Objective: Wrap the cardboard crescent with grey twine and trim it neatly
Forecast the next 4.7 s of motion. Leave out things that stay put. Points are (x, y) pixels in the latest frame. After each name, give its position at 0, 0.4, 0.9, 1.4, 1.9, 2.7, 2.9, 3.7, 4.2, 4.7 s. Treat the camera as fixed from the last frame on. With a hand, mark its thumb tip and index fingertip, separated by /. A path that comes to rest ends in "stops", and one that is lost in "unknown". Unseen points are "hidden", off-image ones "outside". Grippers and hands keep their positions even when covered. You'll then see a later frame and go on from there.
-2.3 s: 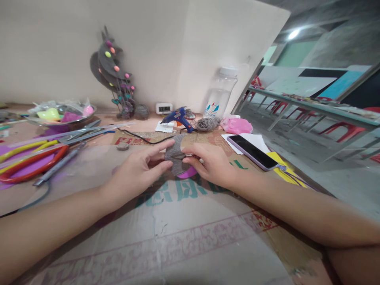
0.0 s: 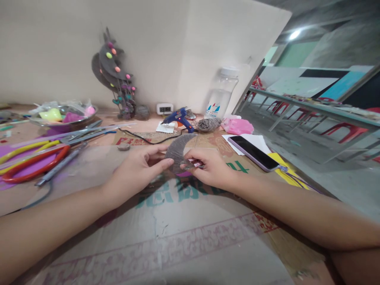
purple crescent wrapped in grey twine: (176, 158) (174, 161) (174, 160) (174, 160) (180, 168) (181, 164) (181, 168) (177, 160) stops
small metal thread snips: (191, 165) (191, 167) (191, 166) (191, 166) (196, 158) (194, 148) (195, 149) (187, 157) stops
left hand: (175, 160)/(180, 147) (171, 156)/(167, 172) (170, 154)/(166, 168) (171, 155)/(169, 169) (173, 163)/(171, 175) (176, 167)/(177, 168) (177, 165)/(178, 168) (174, 160)/(170, 169) stops
right hand: (187, 166)/(186, 166) (193, 169)/(186, 169) (192, 168)/(187, 169) (191, 167)/(188, 169) (184, 159)/(195, 166) (184, 153)/(194, 163) (182, 153)/(188, 161) (186, 160)/(183, 153) stops

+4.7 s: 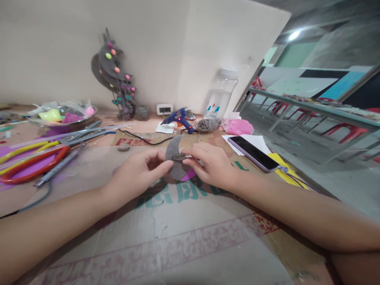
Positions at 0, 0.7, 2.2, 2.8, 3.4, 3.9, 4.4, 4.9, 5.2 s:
small metal thread snips: (186, 157) (188, 157) (187, 158) (192, 163) (191, 165) (191, 163) stops
left hand: (173, 163)/(168, 170) (173, 161)/(168, 169) (174, 164)/(168, 171) (175, 161)/(175, 165) (170, 153)/(173, 164) (171, 154)/(174, 165) (172, 158)/(170, 170) (173, 162)/(174, 148) (174, 162)/(176, 155)
right hand: (185, 161)/(182, 155) (186, 161)/(182, 154) (184, 163)/(181, 155) (186, 164)/(183, 161) (191, 167)/(184, 166) (188, 166)/(185, 166) (187, 165)/(185, 166) stops

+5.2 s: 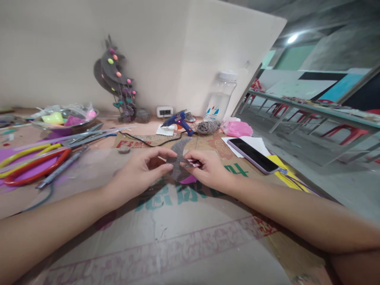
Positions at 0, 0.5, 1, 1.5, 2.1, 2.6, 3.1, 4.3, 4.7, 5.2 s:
purple crescent wrapped in grey twine: (178, 163) (176, 163) (177, 163) (178, 163) (177, 162) (178, 163) (177, 163) (169, 152) (168, 162) (168, 155)
small metal thread snips: (192, 164) (187, 155) (186, 158) (188, 158) (188, 158) (189, 157) (189, 158) (192, 159) (191, 164) (196, 159)
left hand: (174, 164)/(176, 157) (172, 162)/(175, 148) (170, 164)/(175, 149) (171, 165)/(174, 150) (171, 166)/(174, 151) (172, 164)/(176, 148) (171, 165)/(175, 149) (165, 151)/(167, 144) (165, 148)/(167, 157) (166, 148)/(169, 156)
right hand: (186, 166)/(186, 167) (186, 158)/(182, 147) (184, 161)/(182, 154) (185, 161)/(182, 154) (185, 162)/(181, 155) (185, 160)/(182, 153) (185, 162)/(181, 155) (192, 160)/(187, 161) (193, 165)/(185, 166) (190, 160)/(189, 164)

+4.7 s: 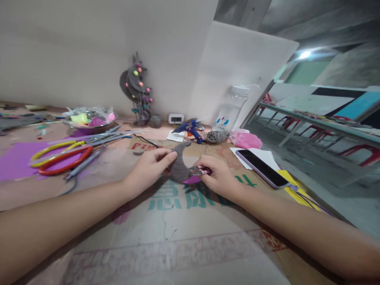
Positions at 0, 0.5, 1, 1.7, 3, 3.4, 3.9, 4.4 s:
purple crescent wrapped in grey twine: (179, 167) (181, 161) (180, 162) (181, 157) (186, 167) (183, 175) (186, 170) (185, 157)
left hand: (179, 154)/(179, 162) (180, 154)/(181, 162) (177, 153)/(177, 167) (180, 152)/(177, 167) (184, 162)/(180, 169) (185, 164)/(183, 166) (179, 157)/(188, 178) (177, 163)/(183, 178)
right hand: (202, 172)/(194, 172) (200, 167)/(199, 171) (196, 166)/(192, 167) (200, 169)/(195, 173) (195, 168)/(195, 174) (195, 174)/(187, 170) (196, 177)/(183, 165) (197, 167)/(190, 149)

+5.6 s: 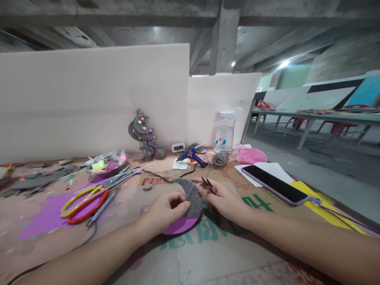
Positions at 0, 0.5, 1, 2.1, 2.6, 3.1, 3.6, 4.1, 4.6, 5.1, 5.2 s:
purple crescent wrapped in grey twine: (192, 206) (181, 189) (181, 190) (186, 194) (187, 195) (187, 194) (186, 190) (184, 188) stops
small metal thread snips: (210, 187) (220, 196) (220, 162) (238, 136) (229, 171) (220, 171) (208, 171) (200, 188) stops
grey twine skein: (220, 159) (220, 160) (208, 157) (213, 160) (224, 188) (228, 157) (219, 158) stops
left hand: (190, 201)/(184, 210) (181, 186)/(174, 197) (182, 188)/(176, 198) (184, 193)/(178, 203) (184, 194)/(178, 204) (184, 194)/(178, 204) (183, 190)/(181, 198) (185, 192)/(180, 202) (184, 191)/(180, 202) (186, 195)/(180, 209) (184, 192)/(180, 208)
right hand: (198, 188)/(190, 180) (206, 194)/(203, 195) (216, 163)/(212, 156) (228, 137)/(222, 138) (230, 180)/(217, 164) (234, 156)/(227, 148) (199, 172)/(191, 172) (190, 192)/(194, 197) (190, 196)/(191, 199) (190, 196)/(195, 200) (190, 196)/(197, 201)

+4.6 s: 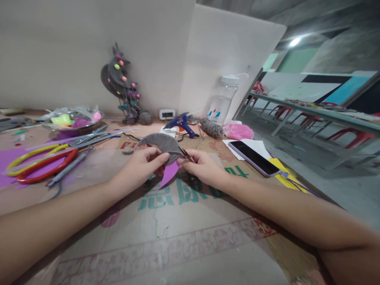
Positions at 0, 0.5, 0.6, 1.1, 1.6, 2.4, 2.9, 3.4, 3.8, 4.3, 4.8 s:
small metal thread snips: (187, 156) (187, 155) (188, 155) (189, 155) (198, 149) (186, 164) stops
left hand: (171, 155)/(164, 167) (172, 159)/(164, 173) (171, 157)/(164, 172) (172, 161)/(164, 172) (170, 159)/(163, 173) (172, 159)/(163, 174) (172, 161)/(165, 176) (172, 161)/(165, 176) stops
right hand: (176, 161)/(177, 165) (177, 161)/(181, 166) (177, 161)/(183, 166) (177, 159)/(185, 167) (199, 156)/(194, 140) (190, 169)/(185, 162) (188, 169)/(185, 163) (190, 170)/(185, 161) (188, 170)/(186, 163) (188, 170)/(188, 166) (190, 168)/(188, 166)

